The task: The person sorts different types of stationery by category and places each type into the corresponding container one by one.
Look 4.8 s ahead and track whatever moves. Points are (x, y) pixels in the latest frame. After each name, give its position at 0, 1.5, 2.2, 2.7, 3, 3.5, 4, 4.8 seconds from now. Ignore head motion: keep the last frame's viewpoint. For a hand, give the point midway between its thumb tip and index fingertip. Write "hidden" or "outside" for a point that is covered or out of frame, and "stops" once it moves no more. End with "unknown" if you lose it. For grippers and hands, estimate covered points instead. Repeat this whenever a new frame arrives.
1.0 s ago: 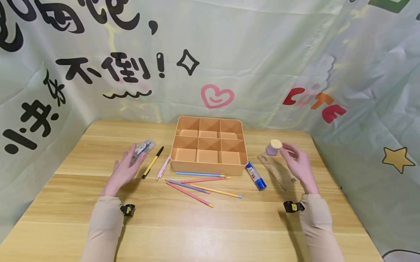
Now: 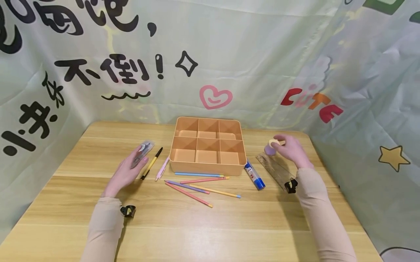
small purple bottle with cream cap: (272, 147) (270, 148) (270, 147) (266, 141) (263, 136) (257, 127) (245, 123) (233, 129)
right hand: (277, 141) (275, 142) (275, 140) (270, 135) (267, 131) (260, 124) (248, 120) (236, 125)

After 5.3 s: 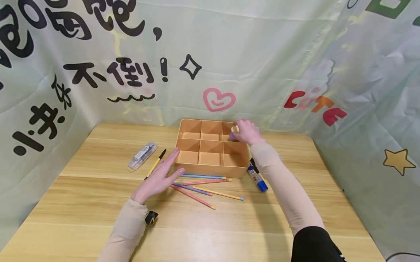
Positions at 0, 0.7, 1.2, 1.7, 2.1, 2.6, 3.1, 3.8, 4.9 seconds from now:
right hand: (236, 129) (237, 129) (240, 132) (241, 139) (240, 146) (247, 155) (257, 157) (261, 170) (262, 183)

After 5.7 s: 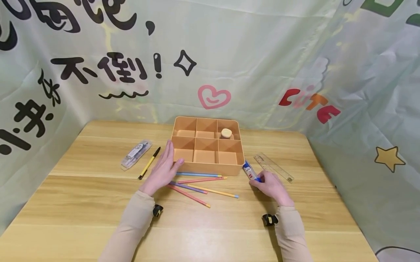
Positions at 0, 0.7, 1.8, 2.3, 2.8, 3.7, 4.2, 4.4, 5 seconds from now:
blue and white glue stick: (251, 173) (254, 167) (262, 156) (261, 150) (251, 140) (238, 124) (233, 123) (231, 123) (223, 126)
right hand: (258, 183) (260, 176) (270, 161) (269, 154) (260, 142) (247, 125) (242, 122) (239, 122) (230, 126)

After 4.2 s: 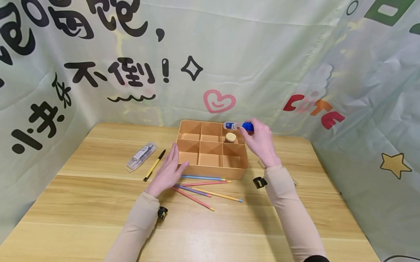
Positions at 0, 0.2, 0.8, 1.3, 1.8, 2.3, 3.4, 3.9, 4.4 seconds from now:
blue and white glue stick: (239, 127) (236, 127) (229, 130) (223, 131) (219, 134) (216, 136) stops
right hand: (246, 127) (243, 127) (234, 130) (228, 131) (224, 134) (221, 136) (219, 138) (221, 139) (223, 140)

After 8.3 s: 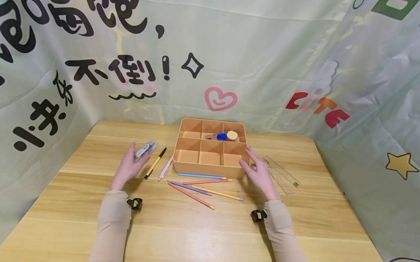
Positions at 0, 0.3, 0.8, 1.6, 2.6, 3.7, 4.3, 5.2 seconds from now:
left hand: (143, 149) (142, 152) (143, 157) (143, 162) (137, 163) (140, 166) (136, 159) (133, 149)

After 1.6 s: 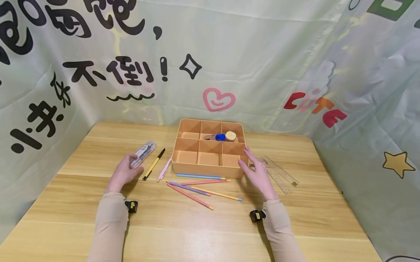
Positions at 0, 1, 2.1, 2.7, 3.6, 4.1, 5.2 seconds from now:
clear plastic compass case: (142, 155) (142, 155) (142, 155) (141, 153) (141, 145) (149, 138) (170, 128)
left hand: (141, 163) (135, 164) (138, 167) (135, 161) (131, 150) (141, 142) (160, 130)

